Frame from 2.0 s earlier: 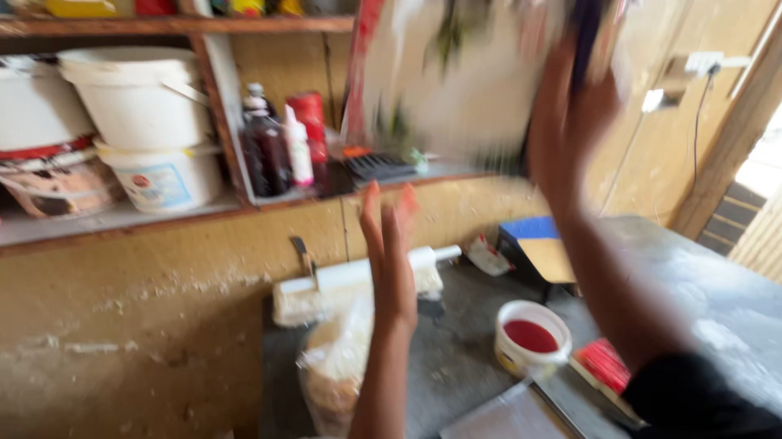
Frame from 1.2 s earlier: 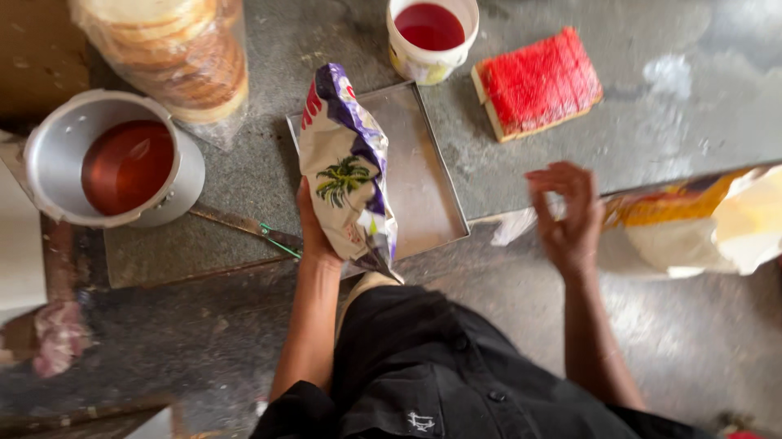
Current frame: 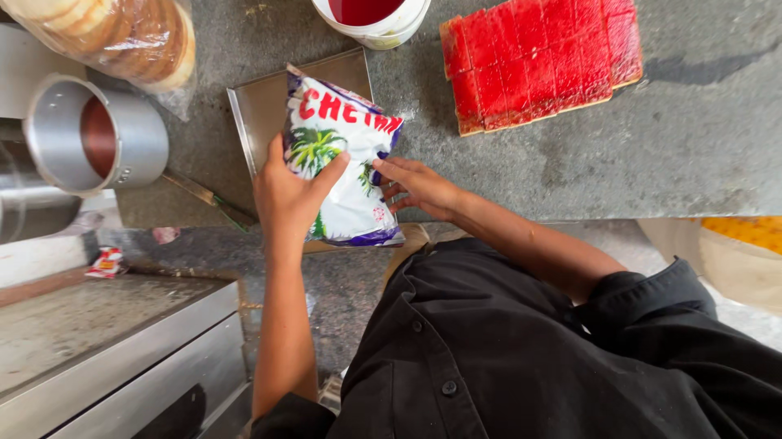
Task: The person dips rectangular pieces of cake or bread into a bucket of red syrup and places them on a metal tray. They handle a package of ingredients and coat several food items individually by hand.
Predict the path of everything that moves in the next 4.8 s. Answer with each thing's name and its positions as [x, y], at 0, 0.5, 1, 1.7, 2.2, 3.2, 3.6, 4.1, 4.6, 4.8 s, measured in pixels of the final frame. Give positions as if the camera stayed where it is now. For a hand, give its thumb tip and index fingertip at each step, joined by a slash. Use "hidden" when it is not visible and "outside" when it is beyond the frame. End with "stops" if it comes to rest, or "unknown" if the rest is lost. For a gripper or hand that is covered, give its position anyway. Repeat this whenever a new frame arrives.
white and purple coconut packet: [343, 161] [346, 160] [355, 161] [365, 178] [365, 174] [355, 193] [362, 198] [369, 200] [348, 209] [304, 201]
left hand: [346, 161]/[302, 138] [358, 140]/[302, 127] [363, 145]/[301, 126] [354, 155]/[315, 152] [355, 156]/[314, 155] [313, 173]/[305, 175] [313, 177]/[313, 181] [324, 183]/[322, 191] [288, 205]/[302, 200] [235, 215]/[260, 187]
right hand: [379, 165]/[371, 175] [379, 168]/[380, 177] [385, 173]/[385, 181] [397, 177]/[394, 184] [397, 180]/[393, 185] [395, 179]/[397, 187] [401, 183]/[401, 193] [407, 182]/[409, 195] [388, 179]/[390, 185] [341, 177]/[342, 180]

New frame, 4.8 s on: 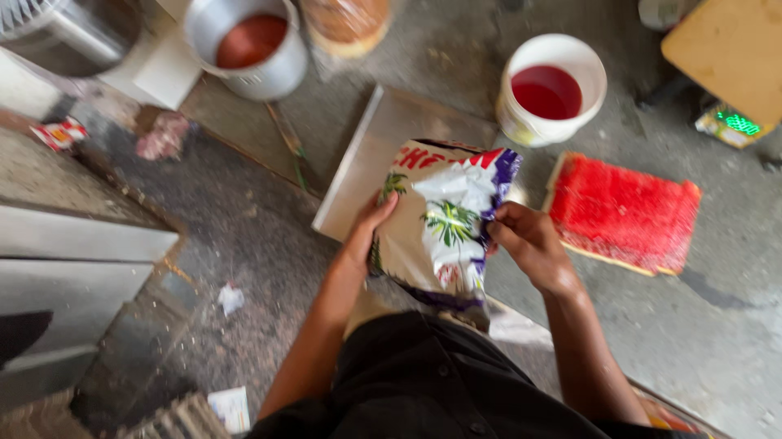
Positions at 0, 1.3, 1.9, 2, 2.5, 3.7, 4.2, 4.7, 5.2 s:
white and purple coconut packet: [445, 223] outside outside hidden hidden hidden hidden hidden hidden
rectangular metal tray: [385, 159] hidden hidden hidden hidden [414, 190] [411, 190] [439, 208] [426, 200]
left hand: [392, 196]/[406, 188] outside outside outside outside [315, 170]/[307, 154] [313, 149]/[314, 130] [327, 148]/[323, 140] [331, 151]/[326, 141]
right hand: [491, 227]/[487, 229] outside outside unknown

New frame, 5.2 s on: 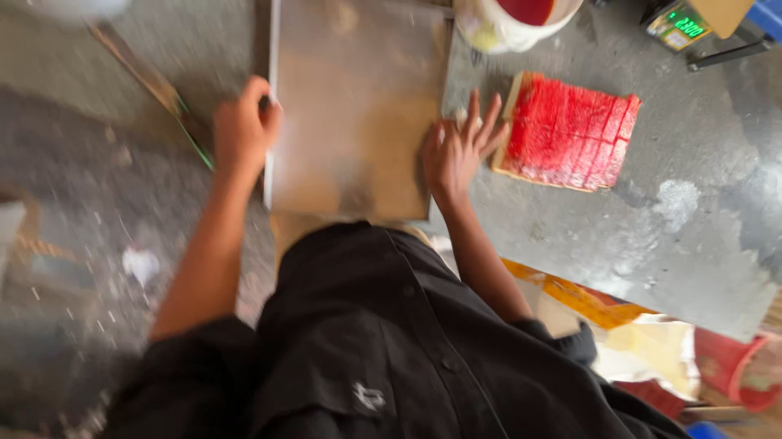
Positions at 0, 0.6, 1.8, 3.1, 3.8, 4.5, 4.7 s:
rectangular metal tray: [357, 107] [348, 87] [334, 75] [338, 71] [339, 74] [334, 74] [333, 59]
red-topped cake piece: [525, 98] [525, 98] [525, 98] [516, 109] [549, 42] [508, 29] [547, 9]
left hand: [276, 105]/[267, 94] [266, 86]/[261, 83] [253, 69]/[247, 66] [257, 63]/[251, 62] [260, 64]/[255, 66] [256, 67]/[250, 66] [249, 54]/[242, 53]
right hand: [436, 127]/[441, 130] [485, 111]/[487, 118] [490, 84]/[511, 45] [505, 128]/[519, 85] [569, 63]/[602, 15] [526, 43]/[554, 12] [552, 26]/outside

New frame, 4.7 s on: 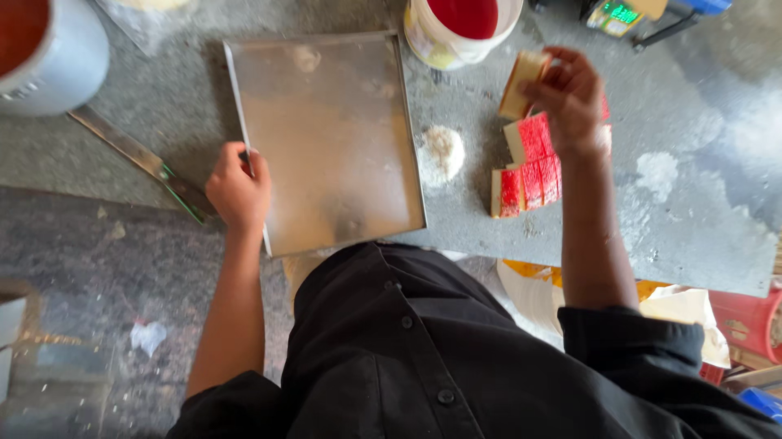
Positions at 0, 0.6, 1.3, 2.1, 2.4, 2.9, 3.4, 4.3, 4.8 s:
rectangular metal tray: [328, 140] [319, 134] [318, 130] [313, 127] [310, 129] [304, 130] [300, 130] [308, 125] [303, 122]
red-topped cake piece: [524, 85] [439, 2] [444, 17] outside outside [463, 3] [464, 27] outside outside
left hand: [251, 151]/[244, 151] [239, 134]/[227, 133] [239, 132]/[230, 135] [232, 132]/[224, 135] [232, 134]/[224, 135] [230, 132]/[222, 134] [227, 133]/[221, 135] [225, 131]/[216, 132] [219, 125]/[209, 130]
right hand: [522, 85]/[542, 49] [437, 21]/outside [449, 36]/[440, 5] outside outside [453, 26]/outside [452, 45]/[464, 13] outside outside

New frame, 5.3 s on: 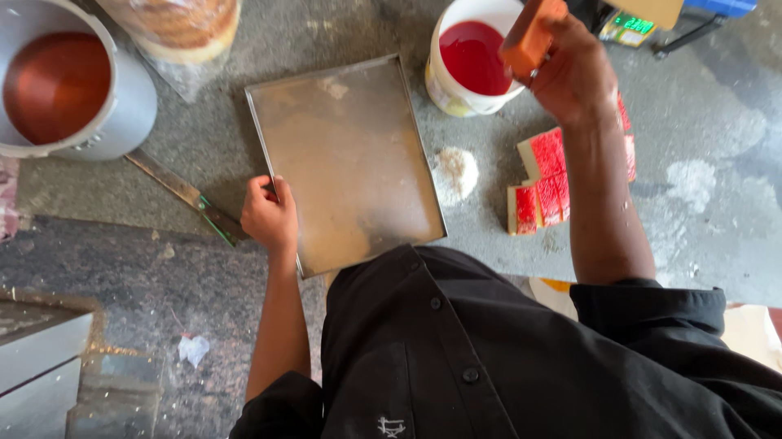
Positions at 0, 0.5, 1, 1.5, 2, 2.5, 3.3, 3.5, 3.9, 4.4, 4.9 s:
rectangular metal tray: [347, 163] [344, 168] [348, 171] [359, 180] [347, 191] [341, 182] [358, 163] [356, 160] stops
red-topped cake piece: [533, 37] [481, 152] [486, 155] [475, 182] [335, 145] [271, 106] stops
red-topped cake piece: [535, 157] [535, 157] [535, 157] [535, 157] [535, 157] [535, 157] [526, 158] [547, 113] [473, 49] [466, 69] [467, 66]
left hand: [277, 177]/[269, 183] [278, 183]/[270, 188] [282, 182]/[273, 186] [291, 183]/[285, 188] [292, 184]/[287, 188] [283, 187]/[279, 188] [285, 177]/[276, 180] stops
right hand: [555, 25]/[539, 8] [477, 161]/[494, 126] [493, 166]/[499, 122] [492, 186]/[487, 155] [344, 149]/[347, 103] [333, 162]/[341, 134] [520, 169]/[532, 139] [547, 136]/[558, 104] [470, 67]/[478, 34] [458, 90]/[469, 61] [467, 88]/[474, 57]

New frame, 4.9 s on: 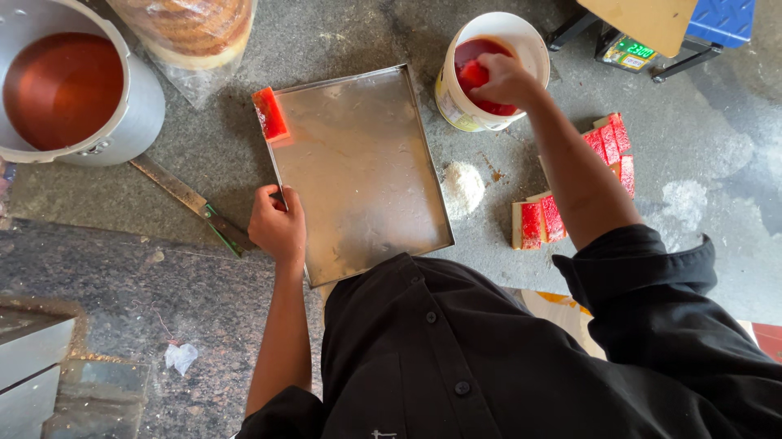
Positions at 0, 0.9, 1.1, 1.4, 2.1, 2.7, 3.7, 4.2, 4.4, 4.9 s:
red-topped cake piece: [474, 74] [525, 43] [549, 32] [516, 74] [548, 17] [560, 34] [504, 156] [506, 154] [496, 162] [440, 144]
right hand: [473, 96]/[480, 64] [520, 59]/[529, 24] [550, 40]/[562, 7] [531, 54]/[529, 54] [526, 38]/outside [560, 35]/outside [498, 169]/[519, 126] [502, 170]/[520, 120] [509, 168]/[491, 135] [440, 159]/[442, 119]

